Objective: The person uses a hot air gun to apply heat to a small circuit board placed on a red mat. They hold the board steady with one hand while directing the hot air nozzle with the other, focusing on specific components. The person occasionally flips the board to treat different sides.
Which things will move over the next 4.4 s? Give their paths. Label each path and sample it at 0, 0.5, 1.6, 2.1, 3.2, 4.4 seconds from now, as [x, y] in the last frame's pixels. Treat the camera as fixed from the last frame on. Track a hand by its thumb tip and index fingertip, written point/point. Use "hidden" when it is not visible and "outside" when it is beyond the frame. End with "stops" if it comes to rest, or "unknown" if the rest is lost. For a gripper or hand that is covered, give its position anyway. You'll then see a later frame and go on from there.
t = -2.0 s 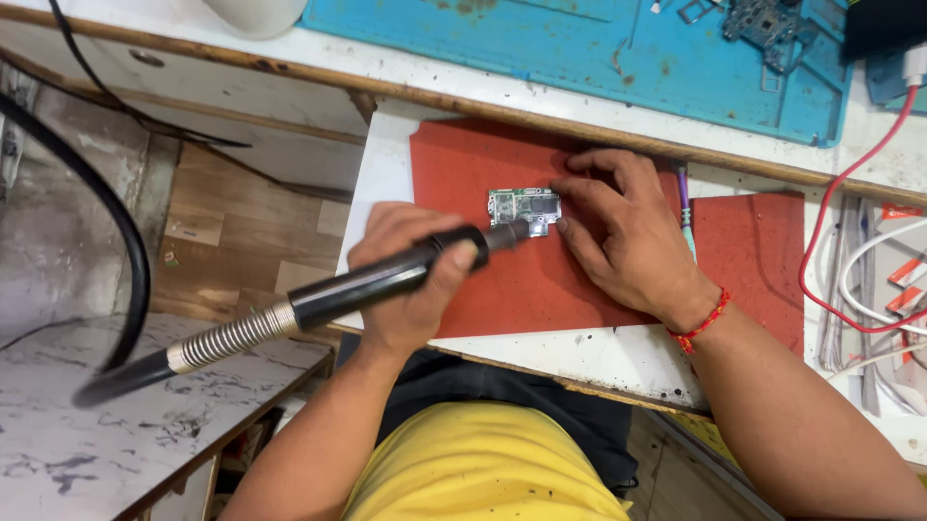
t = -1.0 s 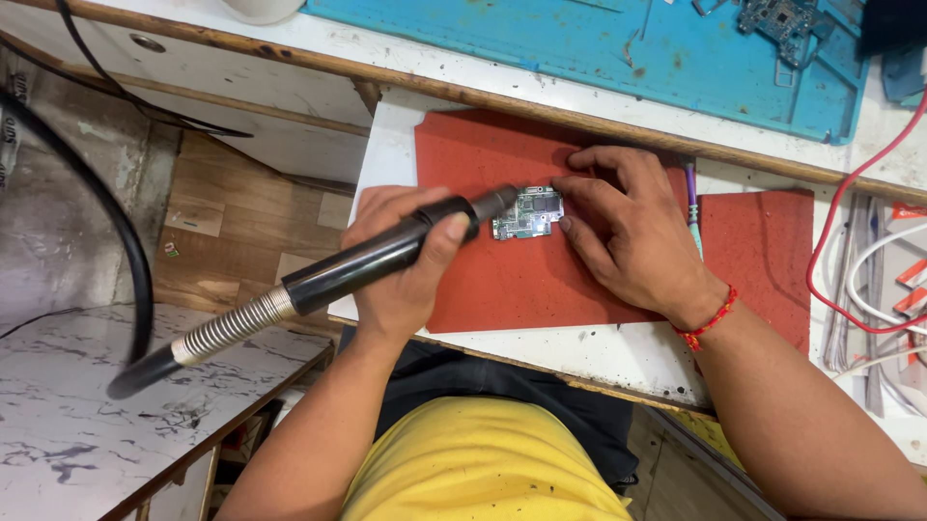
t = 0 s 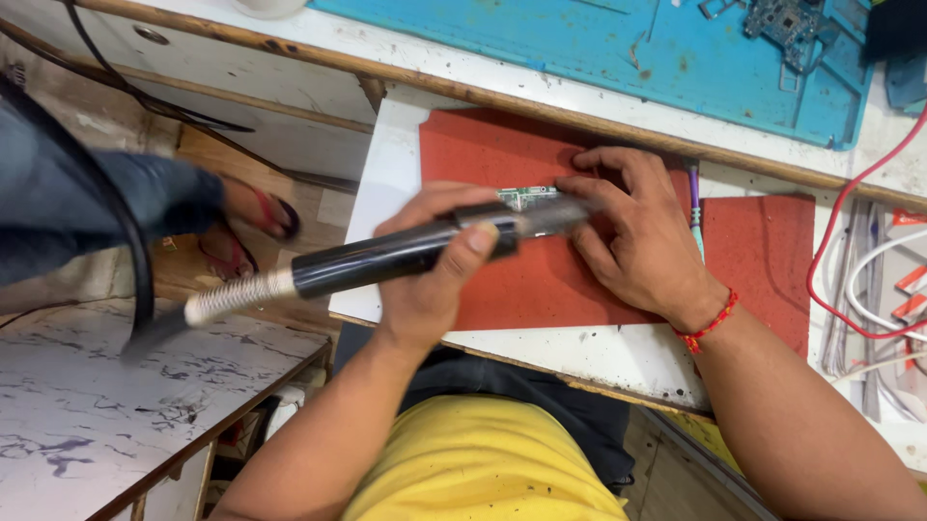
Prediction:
black hot air gun: [397, 255] [438, 186] [405, 179] [386, 183] [315, 232] [338, 241]
left hand: [484, 233]/[488, 197] [490, 153]/[519, 145] [438, 138]/[466, 135] [417, 138]/[439, 129] [382, 202]/[407, 184] [430, 201]/[416, 182]

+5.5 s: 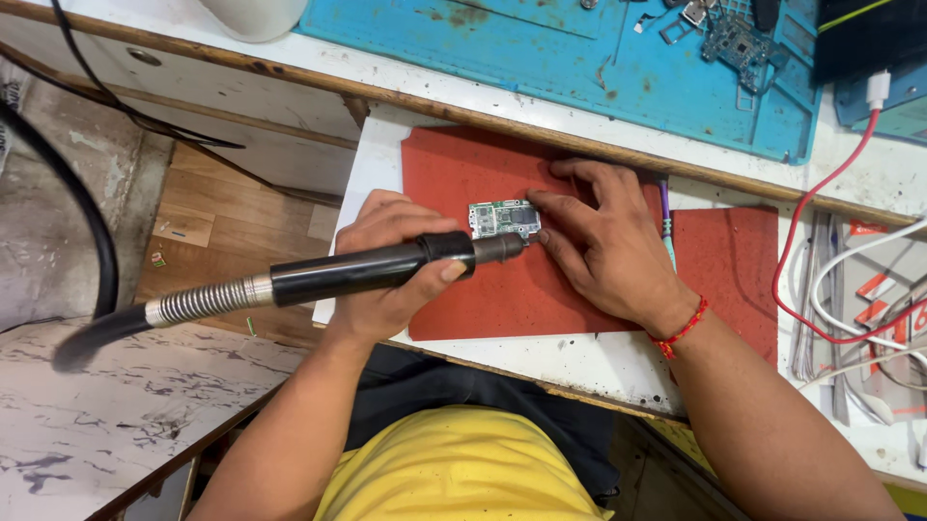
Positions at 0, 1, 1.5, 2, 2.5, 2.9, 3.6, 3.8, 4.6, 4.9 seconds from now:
black hot air gun: [365, 269] [350, 260] [342, 255] [353, 263] [356, 266] [361, 267] [377, 273] [359, 264] [374, 271] [351, 255]
left hand: [463, 267]/[449, 231] [448, 226]/[427, 205] [434, 217]/[411, 196] [451, 249]/[444, 232] [455, 255]/[439, 221] [453, 238]/[438, 219] [474, 268]/[461, 233] [455, 253]/[440, 219] [473, 269]/[459, 236] [453, 238]/[432, 210]

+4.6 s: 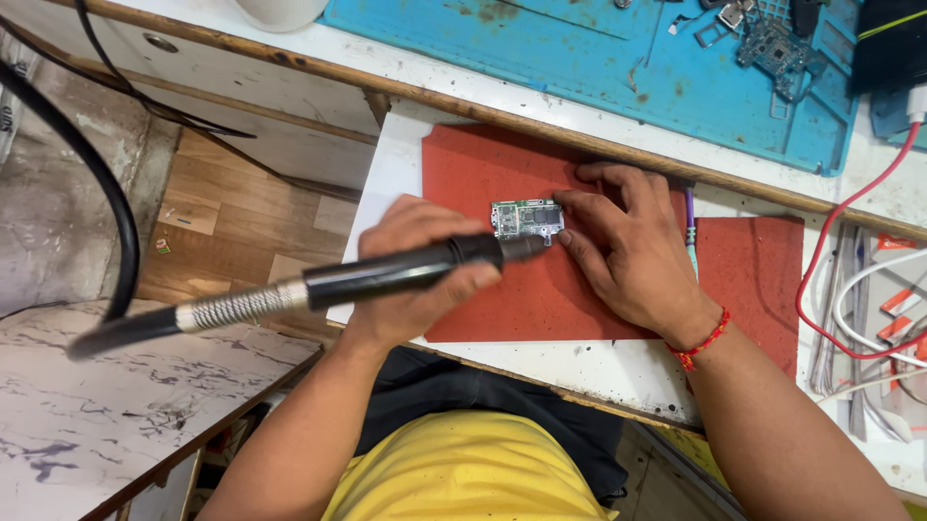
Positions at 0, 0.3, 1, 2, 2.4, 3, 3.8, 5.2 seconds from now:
black hot air gun: [394, 271] [372, 253] [390, 274] [390, 272] [366, 253] [376, 265] [371, 268] [372, 257]
left hand: [496, 273]/[482, 238] [476, 240]/[454, 210] [492, 275]/[475, 229] [489, 277]/[471, 233] [464, 229]/[446, 204] [475, 262]/[463, 229] [471, 268]/[462, 228] [475, 255]/[467, 231]

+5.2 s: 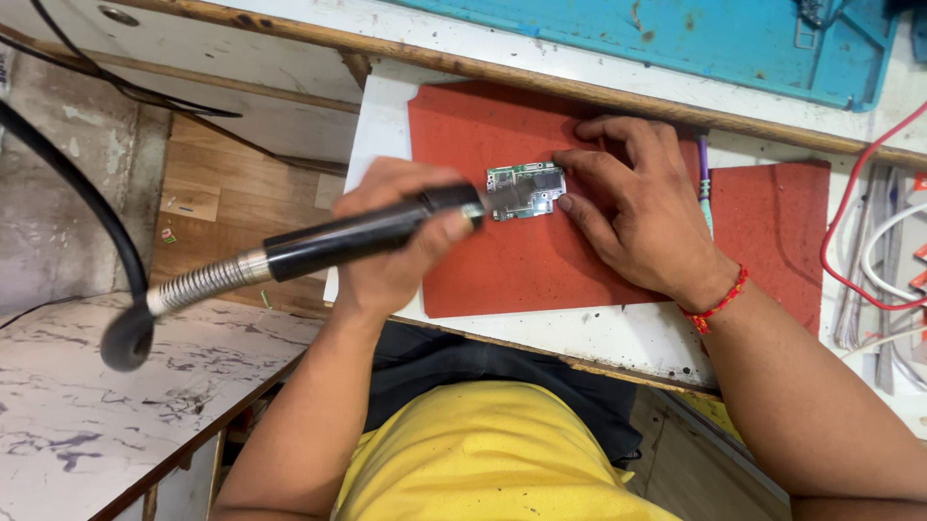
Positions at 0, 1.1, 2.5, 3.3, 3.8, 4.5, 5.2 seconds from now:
black hot air gun: [365, 233] [362, 228] [382, 247] [330, 235] [339, 226] stops
left hand: [473, 223]/[463, 198] [466, 200]/[445, 178] [486, 241]/[464, 199] [414, 182]/[396, 173] [428, 183]/[415, 164] stops
right hand: [568, 202]/[560, 158] [564, 196]/[558, 155] [572, 199]/[569, 139] [569, 195]/[567, 149] [551, 216]/[550, 153] [553, 214]/[551, 148] [554, 208]/[561, 140]

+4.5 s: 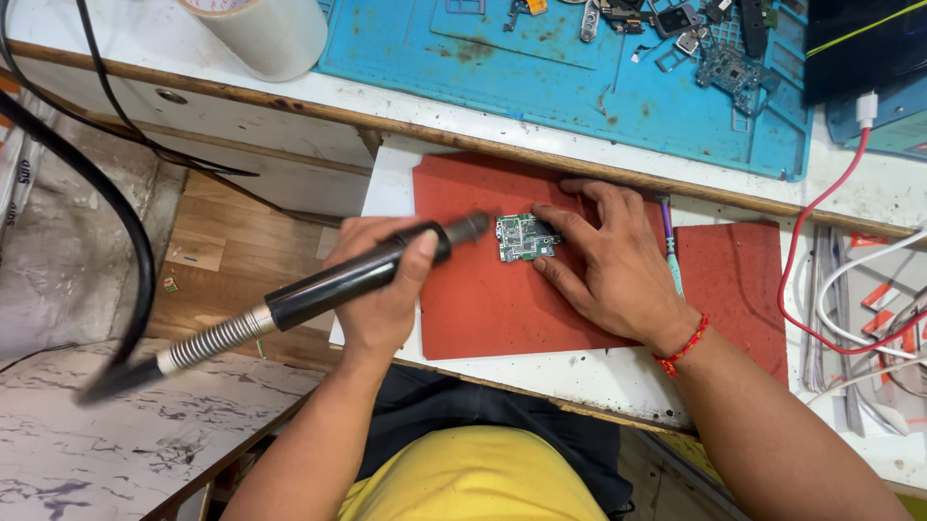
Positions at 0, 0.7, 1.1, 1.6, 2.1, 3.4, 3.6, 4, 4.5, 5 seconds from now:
black hot air gun: [353, 276] [352, 280] [377, 298] [386, 295] [390, 288] [363, 274] [365, 273] [381, 287] [374, 276] [369, 270]
small green circuit board: [529, 237] [528, 235] [523, 234] [516, 245] stops
left hand: [433, 241]/[422, 229] [435, 237]/[417, 225] [469, 294]/[456, 256] [479, 285]/[457, 245] [484, 283]/[465, 244] [452, 244]/[431, 217] [456, 243]/[426, 214] [474, 275]/[456, 237] [464, 256]/[441, 228] [459, 248]/[437, 224]
right hand: [542, 265]/[539, 207] [543, 260]/[548, 201] [558, 249]/[558, 202] [554, 253]/[546, 215] [553, 251]/[547, 214] stops

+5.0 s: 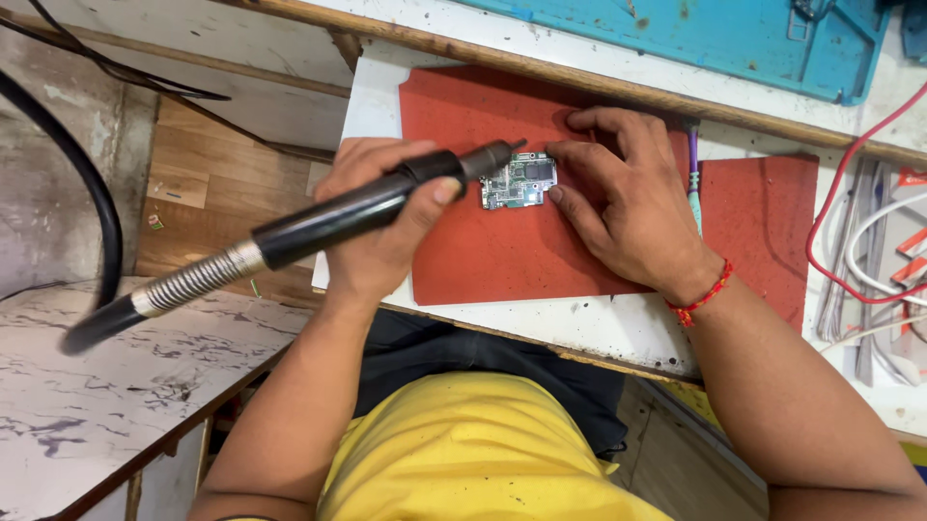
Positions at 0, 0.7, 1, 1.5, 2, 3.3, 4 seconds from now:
black hot air gun: [353, 211] [356, 214] [371, 222] [373, 210] [343, 207] [376, 228] [370, 213]
left hand: [456, 184]/[431, 158] [459, 182]/[436, 161] [471, 202]/[453, 166] [473, 195]/[455, 162] [432, 165]/[423, 150] [484, 221]/[465, 180] [474, 197]/[452, 166]
right hand: [556, 191]/[553, 147] [559, 190]/[555, 149] [630, 283]/[637, 305] outside [590, 181]/[591, 123] [558, 192]/[554, 139] [559, 192]/[557, 141]

